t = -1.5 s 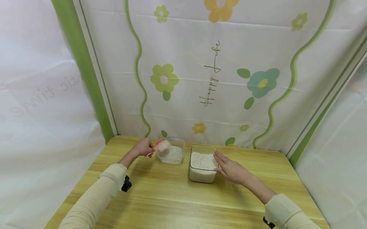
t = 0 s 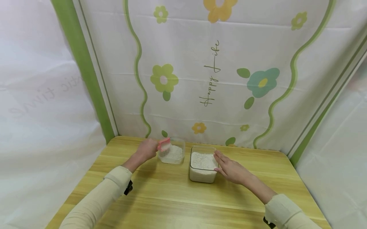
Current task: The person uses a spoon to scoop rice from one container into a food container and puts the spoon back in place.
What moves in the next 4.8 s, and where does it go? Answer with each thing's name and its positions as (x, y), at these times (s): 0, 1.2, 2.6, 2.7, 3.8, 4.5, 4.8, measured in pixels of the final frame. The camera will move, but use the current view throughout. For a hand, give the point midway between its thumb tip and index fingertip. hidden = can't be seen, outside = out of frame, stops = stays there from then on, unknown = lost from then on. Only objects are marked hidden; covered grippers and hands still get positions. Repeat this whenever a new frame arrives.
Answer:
pink plastic scoop: (163, 144) (171, 143) (200, 153) (200, 154) (204, 160) (199, 161) (198, 161)
left hand: (153, 152) (159, 150) (193, 151) (195, 152) (200, 157) (191, 160) (190, 161)

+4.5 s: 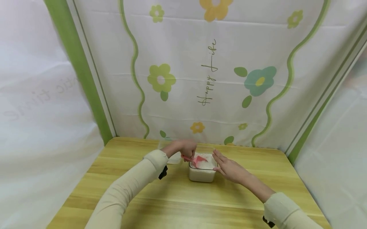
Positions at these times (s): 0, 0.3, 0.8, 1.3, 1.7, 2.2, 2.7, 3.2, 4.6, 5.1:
pink plastic scoop: (197, 160) (197, 160) (195, 160) (193, 156) (191, 153) (187, 149) (178, 147) (167, 147) (164, 150) (164, 150)
left hand: (190, 160) (189, 161) (185, 162) (183, 161) (181, 159) (177, 157) (167, 155) (158, 155) (154, 156) (153, 154)

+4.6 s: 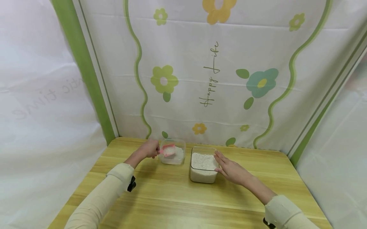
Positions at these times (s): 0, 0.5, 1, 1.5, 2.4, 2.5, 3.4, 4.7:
pink plastic scoop: (166, 150) (166, 150) (168, 151) (168, 148) (181, 143) (182, 144) (204, 149) (202, 159)
left hand: (156, 156) (155, 154) (155, 153) (156, 150) (168, 149) (169, 149) (199, 150) (197, 156)

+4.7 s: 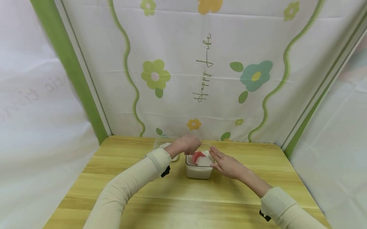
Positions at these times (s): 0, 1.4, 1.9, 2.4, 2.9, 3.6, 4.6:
pink plastic scoop: (197, 156) (194, 158) (192, 156) (190, 153) (189, 150) (180, 147) (158, 145)
left hand: (192, 153) (185, 157) (182, 158) (180, 157) (178, 155) (169, 152) (149, 152)

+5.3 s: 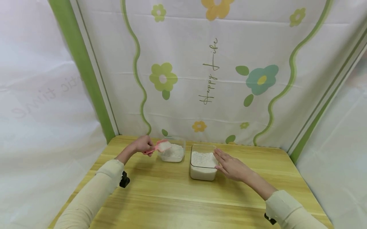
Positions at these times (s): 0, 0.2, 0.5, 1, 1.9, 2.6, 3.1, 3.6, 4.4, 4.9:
pink plastic scoop: (161, 146) (160, 146) (158, 147) (159, 146) (162, 144) (166, 141) (180, 140) (198, 147) (205, 156) (203, 158)
left hand: (153, 152) (151, 152) (149, 153) (149, 153) (151, 150) (153, 147) (170, 145) (187, 147) (203, 152) (199, 155)

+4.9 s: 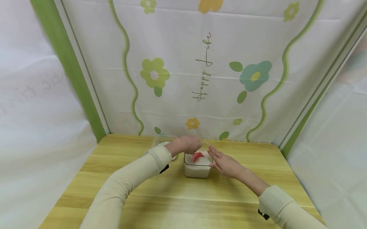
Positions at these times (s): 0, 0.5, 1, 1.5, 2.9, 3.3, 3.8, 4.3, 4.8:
pink plastic scoop: (197, 156) (196, 157) (194, 157) (192, 158) (182, 148) (175, 146) (165, 145) (158, 145) (158, 146)
left hand: (193, 153) (192, 158) (187, 156) (184, 160) (171, 155) (164, 153) (155, 152) (149, 151) (150, 151)

